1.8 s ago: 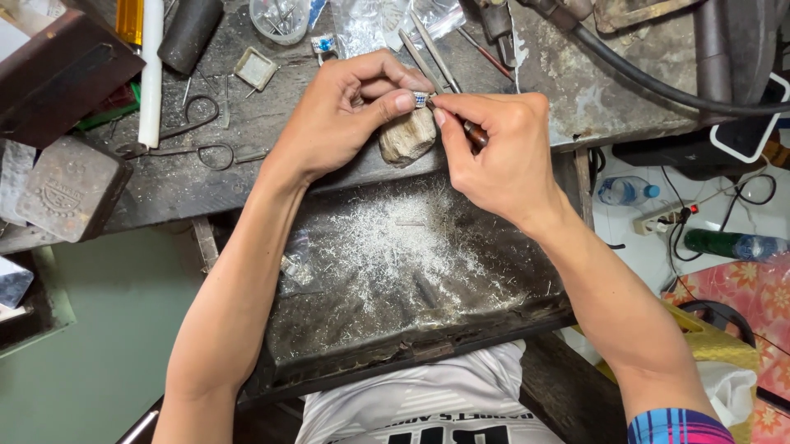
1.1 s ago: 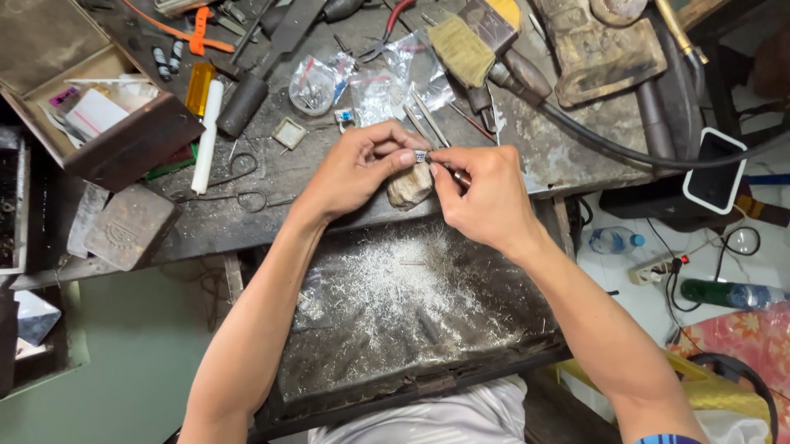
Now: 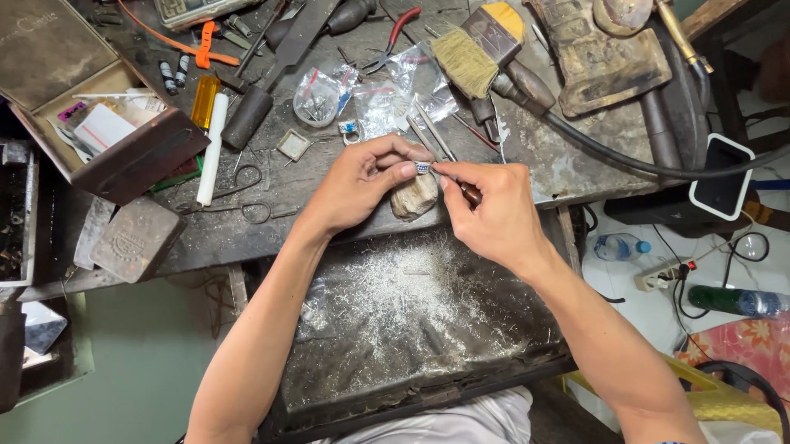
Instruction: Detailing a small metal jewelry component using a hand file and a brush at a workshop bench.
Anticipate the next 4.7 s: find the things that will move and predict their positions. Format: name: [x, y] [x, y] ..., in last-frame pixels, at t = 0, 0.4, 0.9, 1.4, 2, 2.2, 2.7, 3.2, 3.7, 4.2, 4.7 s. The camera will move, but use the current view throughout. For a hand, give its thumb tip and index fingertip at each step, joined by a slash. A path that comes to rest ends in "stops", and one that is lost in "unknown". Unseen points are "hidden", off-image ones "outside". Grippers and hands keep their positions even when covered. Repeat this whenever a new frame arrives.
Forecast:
graver with round wooden handle: [464, 187] [464, 187] [463, 187] [462, 183] [456, 185] [458, 181] [464, 182] [467, 183] [461, 183] [462, 171] [461, 168]
left hand: [418, 168]/[430, 157] [419, 169]/[428, 160] [419, 167]/[428, 160] [421, 163]/[428, 166] [423, 163]/[428, 169] stops
right hand: [449, 176]/[429, 171] [448, 175]/[426, 172] [449, 174]/[427, 170] [447, 172]/[430, 178] [447, 177]/[451, 196] [446, 180]/[451, 199] [448, 174]/[436, 183] [449, 174]/[427, 174] [445, 173]/[428, 176] [445, 174]/[441, 181] [447, 176]/[448, 185]

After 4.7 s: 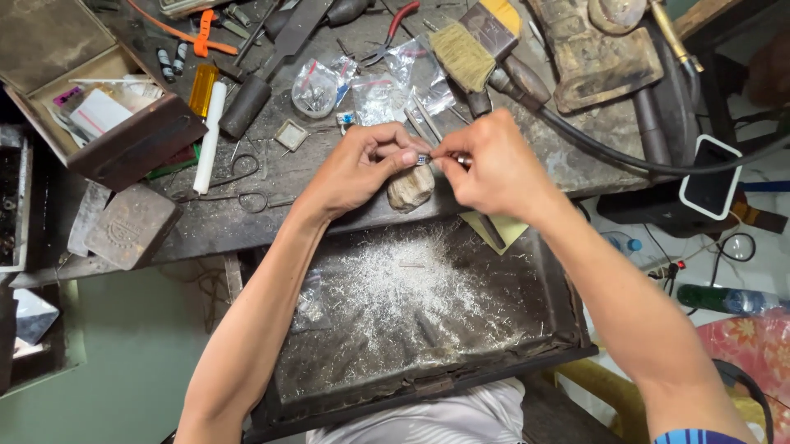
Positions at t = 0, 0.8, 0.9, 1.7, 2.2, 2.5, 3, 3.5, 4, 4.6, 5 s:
graver with round wooden handle: [459, 159] [460, 163] [459, 163] [455, 168] [459, 176] stops
right hand: [445, 167]/[446, 176] [447, 165]/[440, 174] [448, 163]/[439, 172] [443, 170]/[436, 181] [447, 168]/[438, 177] [447, 168]/[429, 169] stops

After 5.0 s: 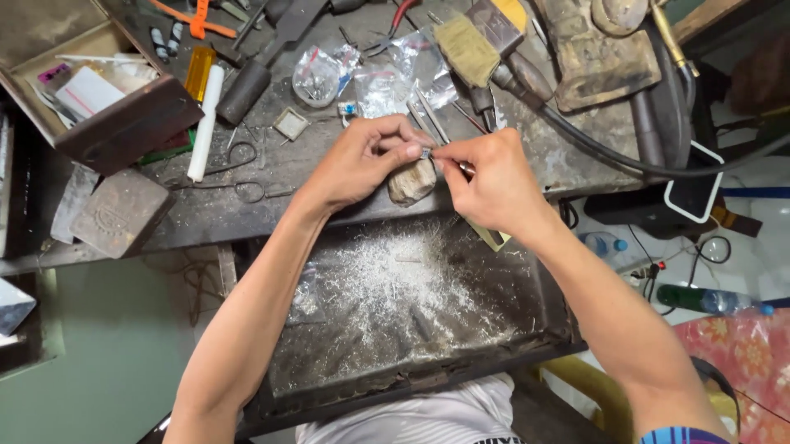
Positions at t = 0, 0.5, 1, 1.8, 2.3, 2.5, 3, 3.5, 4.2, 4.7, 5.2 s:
silver ring with blue stone: [425, 153] [425, 152] [426, 151] [427, 152] [423, 151] [421, 150] [421, 151] [421, 146] [409, 143] [399, 136] hidden
graver with round wooden handle: [465, 166] [467, 168] [464, 167] [460, 173] [480, 99] [464, 78] [419, 21] stops
wide yellow-handled brush: [479, 38] [479, 38] [479, 38] [479, 38] [479, 38] [479, 38] [479, 38] [490, 33] [483, 67] [520, 113] [449, 145]
left hand: [423, 152]/[423, 156] [424, 149]/[426, 153] [424, 148]/[427, 152] [426, 147]/[428, 153] [419, 148]/[430, 146] [416, 145]/[430, 145] [416, 147]/[429, 143] [426, 162]/[432, 136] [412, 148]/[418, 135] [405, 146]/[409, 126] [381, 132]/[378, 135]
right hand: [450, 160]/[432, 164] [449, 160]/[428, 157] [448, 161]/[430, 161] [445, 168]/[437, 178] [471, 98]/[448, 72] [456, 60]/[415, 45] [473, 36]/outside [486, 90]/outside [470, 72]/[513, 42] [501, 123]/[528, 73] [447, 156]/[449, 111]

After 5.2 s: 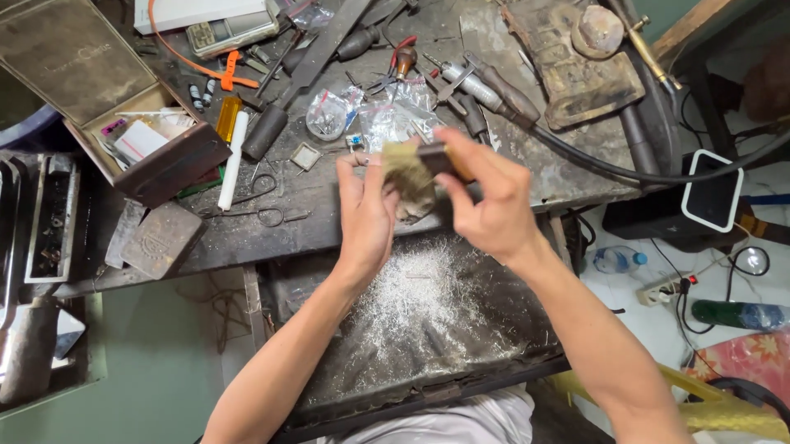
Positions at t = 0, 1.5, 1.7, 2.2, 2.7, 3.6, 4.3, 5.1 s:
silver ring with blue stone: hidden [382, 160] [387, 158] [393, 165] [397, 169] [391, 165] stops
wide yellow-handled brush: [426, 163] [466, 129] [506, 92] [491, 113] [482, 135] stops
left hand: [381, 159]/[379, 162] [382, 168]/[381, 145] [394, 174]/[384, 142] [398, 178]/[385, 139] [398, 181]/[387, 148] [387, 177]/[387, 144] [390, 173]/[392, 151] [384, 174]/[391, 156]
right hand: [441, 176]/[437, 137] [480, 142]/[488, 94] [506, 110]/[534, 66] [520, 121]/[544, 91] [438, 187]/[432, 186] [442, 178]/[433, 172] [467, 203]/[463, 191] [477, 191]/[465, 176]

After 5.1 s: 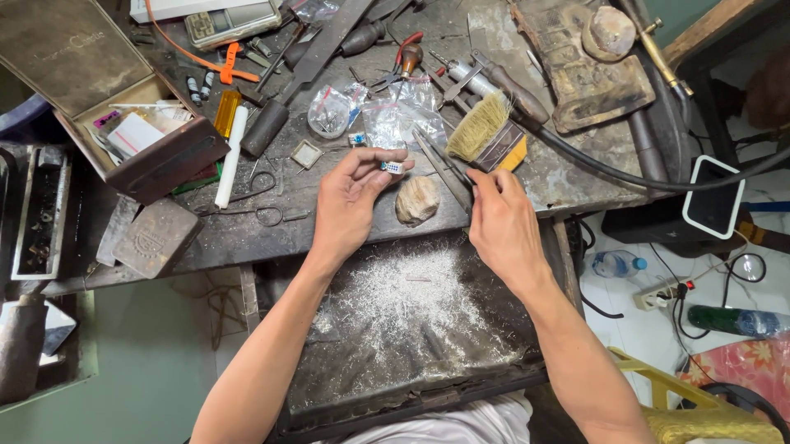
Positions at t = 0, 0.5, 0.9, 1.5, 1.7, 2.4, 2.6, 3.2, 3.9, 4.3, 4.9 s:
silver ring with blue stone: [393, 168] [394, 168] [394, 163] [402, 174] [405, 178] [432, 202] [435, 200] [436, 198] [436, 184] stops
flat metal hand file: [456, 189] [456, 189] [456, 189] [456, 189] [456, 202] [454, 232] [450, 238] [447, 236] [456, 216] [450, 208] [446, 195]
left hand: [388, 174]/[395, 156] [388, 175]/[397, 156] [389, 174]/[396, 147] [401, 187]/[391, 164] [404, 191]/[391, 176] [430, 210]/[423, 207] [430, 206]/[422, 197] [430, 207]/[427, 208] [439, 196]/[419, 195] [441, 201]/[425, 203] [437, 200]/[420, 203]
right hand: [482, 194]/[471, 178] [478, 190]/[470, 182] [458, 200]/[469, 189] [468, 217]/[461, 200] [476, 236]/[466, 209] [464, 259]/[455, 234] [461, 272]/[451, 249] [467, 273]/[450, 255] [474, 257]/[461, 235] [469, 254]/[451, 233] [466, 245]/[448, 224]

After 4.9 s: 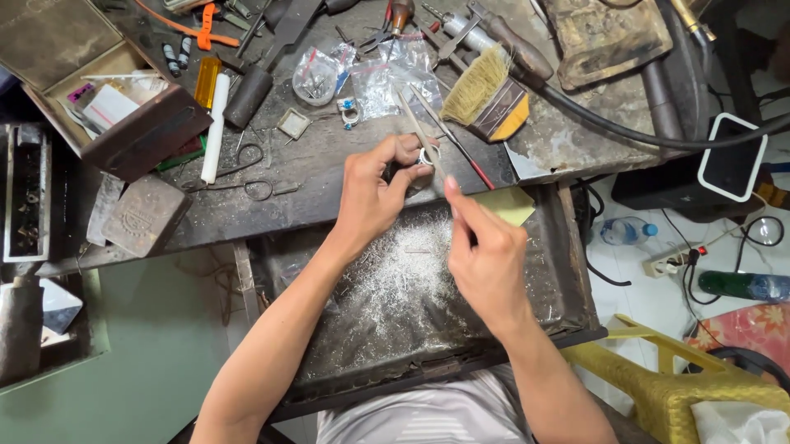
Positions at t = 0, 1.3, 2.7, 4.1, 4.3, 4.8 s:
flat metal hand file: [434, 158] [428, 144] [426, 147] [427, 152] [436, 181] [446, 196]
right hand: [461, 212]/[442, 191] [453, 195]/[435, 178] [454, 196]/[434, 182] [452, 204]/[435, 188] [465, 241]/[448, 219] [473, 251]/[454, 231]

